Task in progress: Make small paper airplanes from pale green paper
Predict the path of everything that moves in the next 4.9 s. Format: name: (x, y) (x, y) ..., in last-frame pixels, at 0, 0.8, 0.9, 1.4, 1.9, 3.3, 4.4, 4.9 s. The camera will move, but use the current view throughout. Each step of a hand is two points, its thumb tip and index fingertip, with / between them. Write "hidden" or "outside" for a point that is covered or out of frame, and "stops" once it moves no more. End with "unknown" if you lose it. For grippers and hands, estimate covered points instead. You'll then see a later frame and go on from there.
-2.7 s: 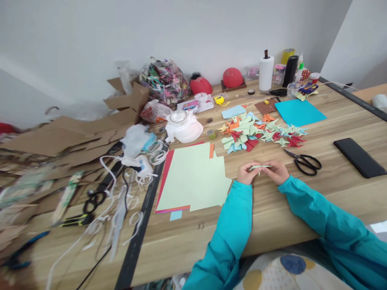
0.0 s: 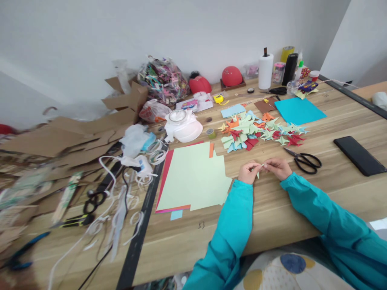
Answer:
left hand: (263, 165)/(263, 169) (263, 166)/(263, 170) (262, 166)/(263, 170) (263, 166)/(263, 171) (262, 168)/(263, 172) (259, 174)/(259, 176) (260, 174)/(261, 176) (259, 170)/(259, 169)
right hand: (264, 167)/(262, 167) (263, 167)/(262, 166) (263, 166)/(262, 167) (264, 165)/(265, 168) (263, 169)/(262, 170) (262, 173)/(261, 175) (261, 173)/(260, 176) (262, 169)/(261, 171)

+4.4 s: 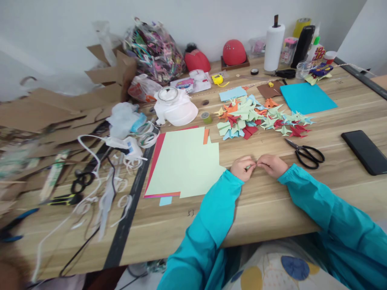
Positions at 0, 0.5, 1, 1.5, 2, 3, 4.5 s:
left hand: (257, 165)/(257, 168) (256, 162)/(256, 160) (257, 164)/(258, 162) (256, 164)/(258, 166) (255, 162)/(255, 161) (257, 164)/(257, 160) (259, 167)/(258, 163)

